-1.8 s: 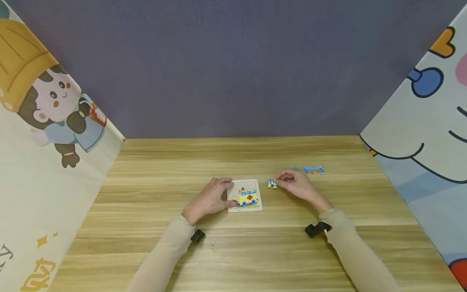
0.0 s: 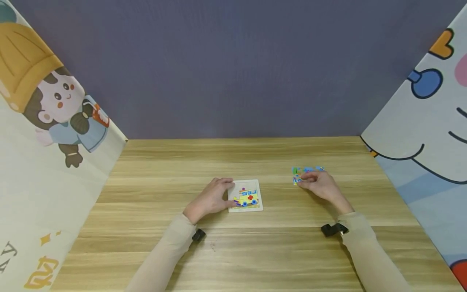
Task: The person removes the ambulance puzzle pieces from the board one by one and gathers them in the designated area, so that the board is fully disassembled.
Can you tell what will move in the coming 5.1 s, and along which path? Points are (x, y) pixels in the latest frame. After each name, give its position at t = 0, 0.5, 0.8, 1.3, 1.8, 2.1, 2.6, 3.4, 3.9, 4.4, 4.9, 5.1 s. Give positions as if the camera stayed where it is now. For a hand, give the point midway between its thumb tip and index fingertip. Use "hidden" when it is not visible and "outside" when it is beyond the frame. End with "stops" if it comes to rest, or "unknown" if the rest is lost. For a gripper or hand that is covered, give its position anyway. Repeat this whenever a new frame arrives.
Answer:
yellow ambulance puzzle piece with red siren: (244, 195) (244, 195) (244, 195) (244, 195) (244, 195) (244, 195) (244, 195) (242, 195) (244, 195) (249, 192) (257, 191) (260, 190)
right hand: (302, 182) (301, 179) (295, 180) (280, 183) (267, 187) (258, 189) (246, 195) (243, 197) (244, 191) (250, 188) (259, 187) (262, 187)

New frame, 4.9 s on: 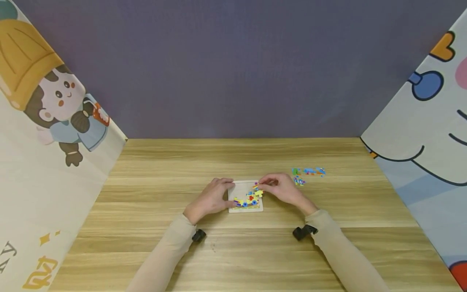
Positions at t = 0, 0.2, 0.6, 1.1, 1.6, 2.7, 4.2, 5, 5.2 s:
yellow ambulance puzzle piece with red siren: (258, 191) (261, 191) (274, 186) (290, 183) (305, 182) (311, 183) hidden (311, 183) (311, 183)
right hand: (260, 187) (263, 187) (279, 185) (296, 180) (313, 178) (319, 179) (287, 185) (264, 192) (260, 195)

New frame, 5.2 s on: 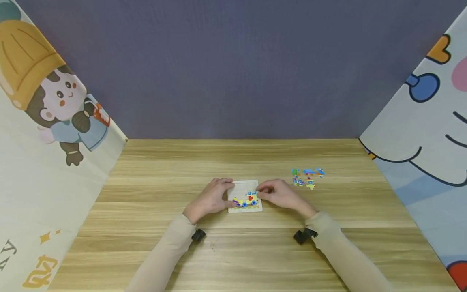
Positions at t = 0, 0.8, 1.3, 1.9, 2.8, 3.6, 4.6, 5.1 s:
ambulance puzzle piece with red cross: (252, 195) (252, 195) (252, 195) (258, 192) (280, 189) (306, 185) (322, 182) (323, 182)
right hand: (259, 195) (257, 198) (256, 196) (263, 190) (286, 187) (313, 181) (330, 178) (330, 178)

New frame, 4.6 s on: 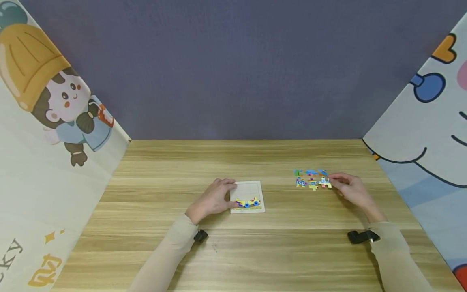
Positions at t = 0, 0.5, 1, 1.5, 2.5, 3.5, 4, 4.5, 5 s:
right hand: (333, 179) (333, 179) (332, 180) (331, 181) (321, 180) (293, 185) (280, 187) (268, 191) (255, 196)

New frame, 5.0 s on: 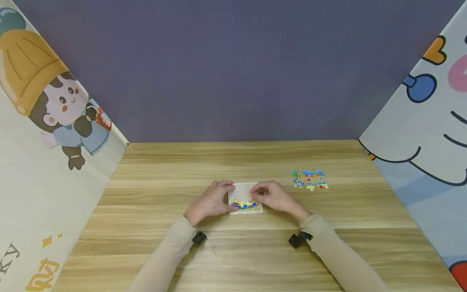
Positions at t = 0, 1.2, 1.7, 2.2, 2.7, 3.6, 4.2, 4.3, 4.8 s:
ambulance front bumper corner puzzle piece: (236, 205) (236, 205) (236, 204) (235, 203) (239, 202) (256, 198) (263, 198) (264, 198) (273, 199)
right hand: (253, 197) (237, 206) (237, 207) (237, 203) (242, 199) (261, 195) (267, 195) (268, 195) (277, 196)

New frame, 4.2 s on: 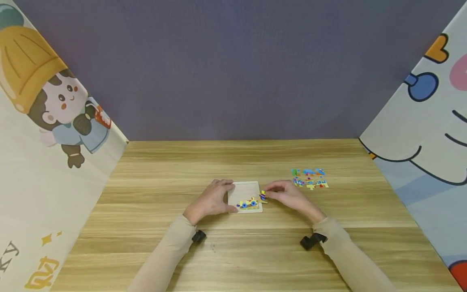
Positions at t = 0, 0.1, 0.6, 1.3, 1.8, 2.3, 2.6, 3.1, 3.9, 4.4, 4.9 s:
ambulance front bumper corner puzzle piece: (263, 197) (264, 197) (272, 198) (292, 199) (301, 197) (301, 195) (301, 195) (300, 195) hidden hidden (301, 195)
right hand: (267, 194) (268, 194) (277, 195) (296, 196) (306, 195) (306, 191) (306, 190) (302, 189) (281, 193) (269, 197) (259, 199)

